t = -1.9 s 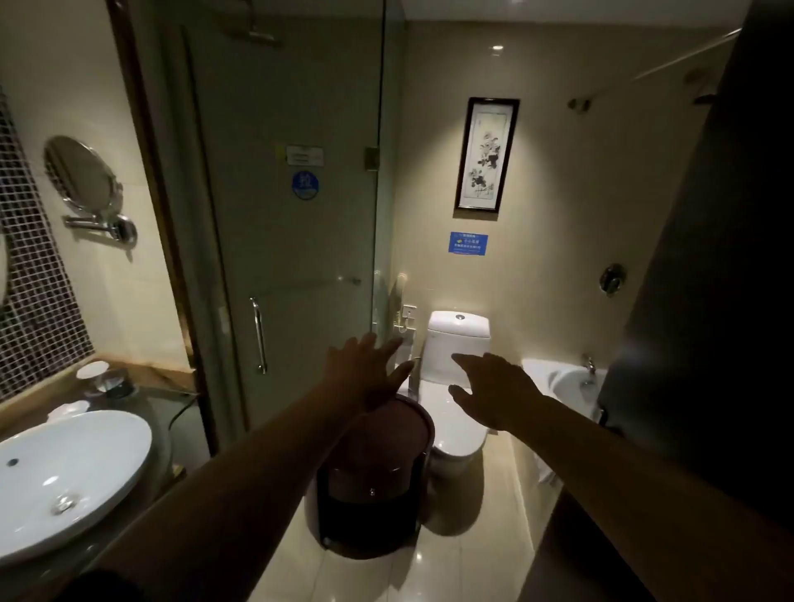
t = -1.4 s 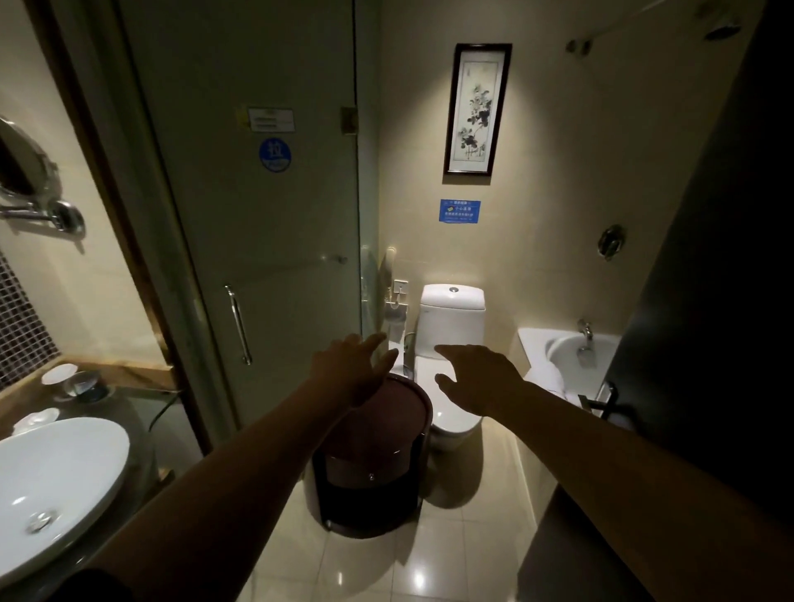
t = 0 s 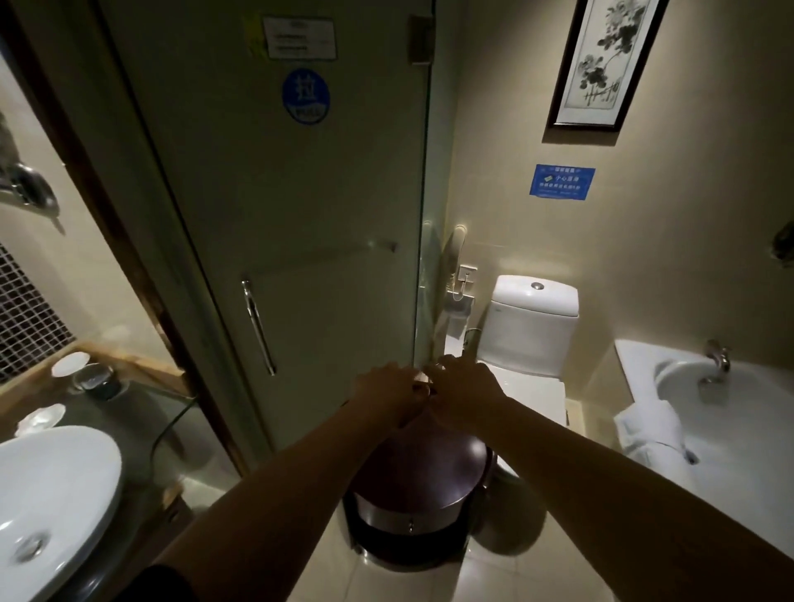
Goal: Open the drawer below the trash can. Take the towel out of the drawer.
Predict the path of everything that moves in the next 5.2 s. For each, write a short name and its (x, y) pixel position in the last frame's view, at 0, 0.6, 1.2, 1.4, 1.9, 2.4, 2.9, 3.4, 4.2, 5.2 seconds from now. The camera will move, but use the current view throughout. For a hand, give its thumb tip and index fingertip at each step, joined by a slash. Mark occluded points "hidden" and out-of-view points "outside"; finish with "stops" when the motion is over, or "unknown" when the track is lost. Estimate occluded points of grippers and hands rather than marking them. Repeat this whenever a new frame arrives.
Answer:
dark wooden drawer: (411, 519) (411, 519) (411, 519) (411, 519) (411, 519) (419, 519) (414, 540) (410, 549) (413, 555) (413, 555)
white towel: hidden hidden hidden hidden hidden hidden (412, 517) (412, 517) (412, 517) (418, 541)
left hand: (426, 387)/(420, 379) (408, 404)/(394, 396) (401, 500)/(402, 476) (402, 528)/(402, 501) (399, 538)/(406, 499) (407, 542)/(411, 500) (399, 543)/(411, 501) (398, 541)/(411, 500) (399, 547)/(409, 508) (407, 595)/(410, 572)
right hand: (429, 393)/(428, 369) (417, 423)/(410, 408) (416, 493)/(416, 477) (425, 526)/(418, 504) (411, 554)/(411, 530) (410, 551)/(411, 533) outside/(407, 580) (415, 597)/outside (413, 586)/(418, 574) outside/(423, 578)

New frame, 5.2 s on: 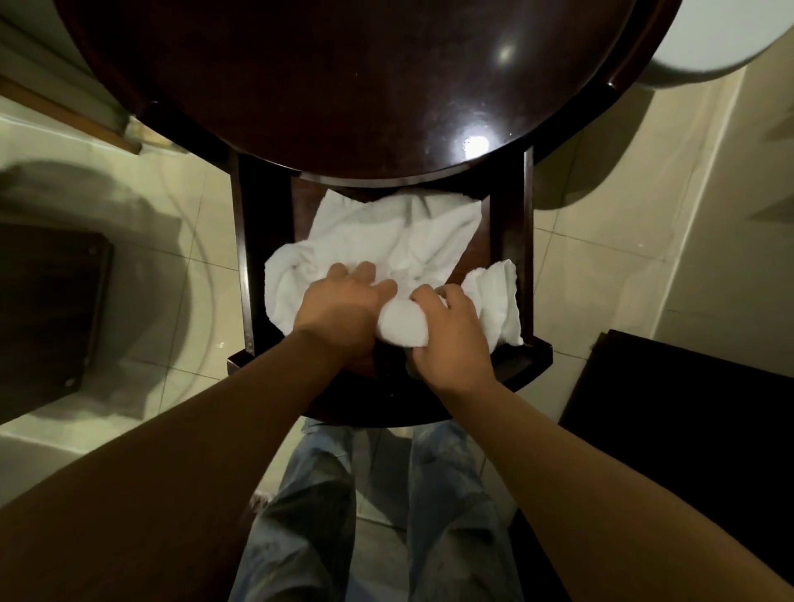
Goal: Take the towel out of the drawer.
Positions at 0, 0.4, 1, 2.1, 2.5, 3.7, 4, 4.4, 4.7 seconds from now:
dark wooden drawer: (387, 298) (387, 298) (387, 298) (387, 298) (373, 300) (370, 223) (367, 209) (361, 172) (362, 163)
white towel: (391, 271) hidden outside outside outside stops
left hand: (376, 326)/(384, 285) (320, 199)/(306, 102) outside (375, 146)/(364, 19) (372, 366)/(373, 264) (316, 279)/(338, 167) (320, 257)/(330, 150) (322, 185)/(324, 141) (326, 174)/(326, 150)
right hand: (411, 338)/(411, 294) (402, 201)/(421, 108) outside (369, 136)/(381, 33) (368, 374)/(329, 266) (425, 284)/(378, 161) (425, 253)/(390, 136) (424, 201)/(402, 113) (423, 187)/(401, 115)

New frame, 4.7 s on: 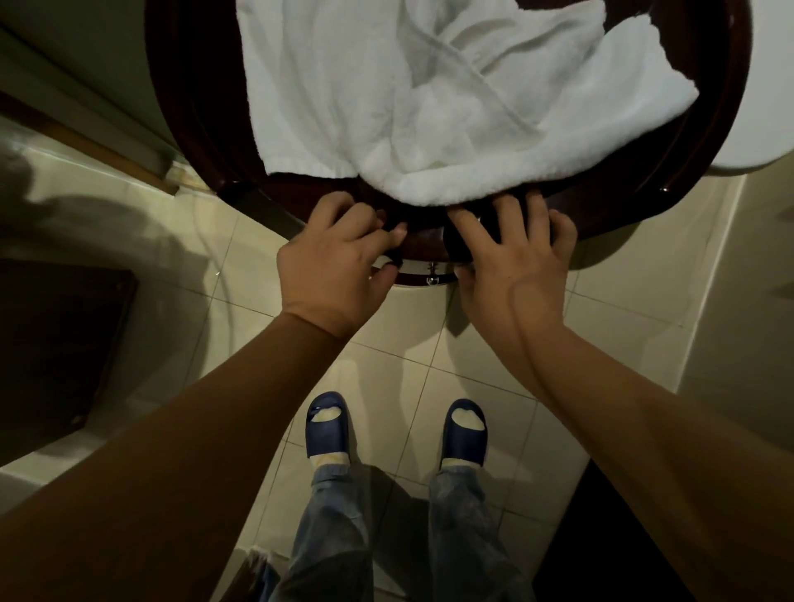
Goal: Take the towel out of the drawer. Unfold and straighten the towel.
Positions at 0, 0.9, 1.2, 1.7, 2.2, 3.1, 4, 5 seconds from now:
white towel: (444, 99) (443, 29) (444, 84) outside hidden hidden hidden hidden
left hand: (387, 252)/(390, 230) (431, 121)/(374, 33) (424, 194)/(383, 130) outside unknown
right hand: (478, 267)/(464, 203) (397, 172)/(427, 28) (408, 238)/(422, 130) (423, 73)/outside unknown

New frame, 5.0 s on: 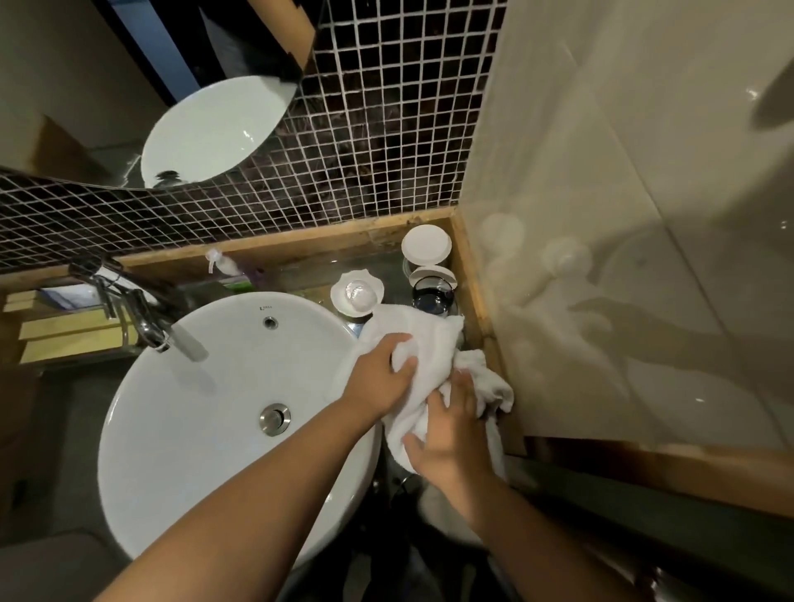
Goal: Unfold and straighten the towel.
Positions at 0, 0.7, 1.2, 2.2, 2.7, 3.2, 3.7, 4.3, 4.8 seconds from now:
white towel: (428, 372) (431, 399) (360, 415) hidden hidden hidden hidden hidden hidden
left hand: (412, 356)/(408, 336) (407, 340)/(413, 317) (281, 263)/(423, 7) unknown
right hand: (409, 441)/(429, 398) (423, 358)/(423, 344) (325, 231)/(382, 92) unknown

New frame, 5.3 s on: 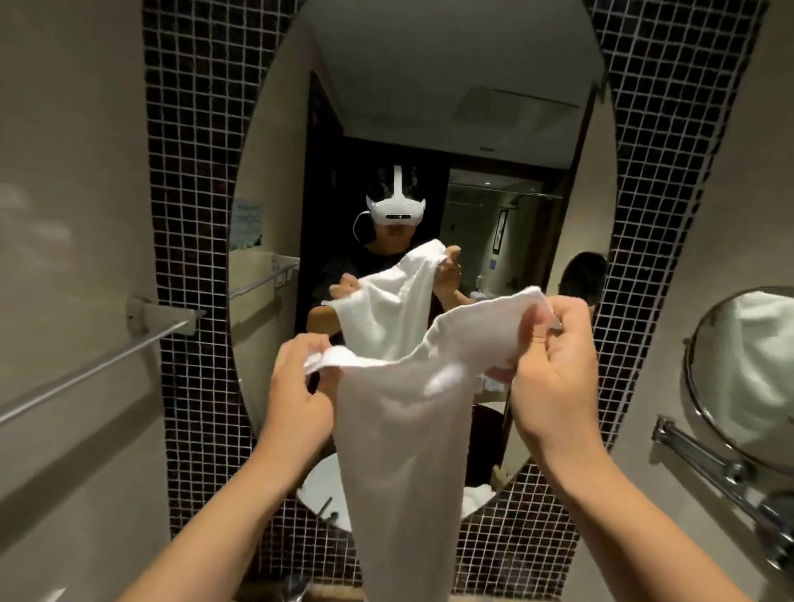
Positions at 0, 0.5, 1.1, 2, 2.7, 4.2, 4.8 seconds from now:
white towel: (407, 441) (393, 465) (456, 469) (381, 469) (382, 461) (376, 470) (389, 453)
left hand: (338, 368)/(345, 349) (426, 340)/(431, 323) (401, 414)/(419, 394) (339, 352)/(345, 364) (334, 351)/(343, 347) (336, 382)/(356, 366) (350, 352)/(377, 343)
right hand: (533, 307)/(520, 308) (425, 326)/(414, 351) (504, 328)/(492, 314) (452, 409)/(444, 354) (461, 396)/(441, 373) (443, 422)/(426, 401) (422, 372)/(412, 358)

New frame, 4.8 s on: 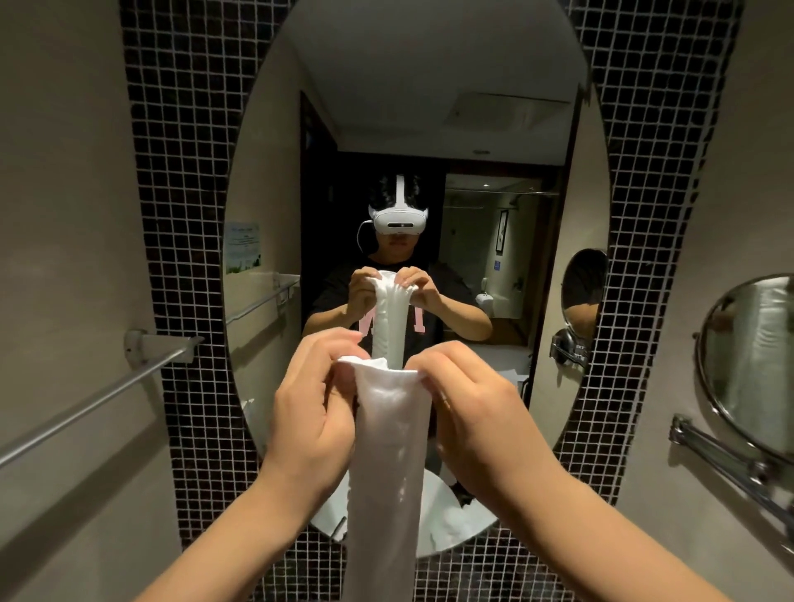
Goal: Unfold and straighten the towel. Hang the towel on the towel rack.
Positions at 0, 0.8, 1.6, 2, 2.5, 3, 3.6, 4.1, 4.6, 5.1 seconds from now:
white towel: (387, 478) (192, 513) outside outside outside outside outside outside outside outside
left hand: (342, 374)/(369, 362) (51, 328)/(88, 326) outside outside outside outside outside outside outside outside
right hand: (416, 390)/(406, 376) (266, 320)/(253, 311) outside outside outside outside outside outside outside outside

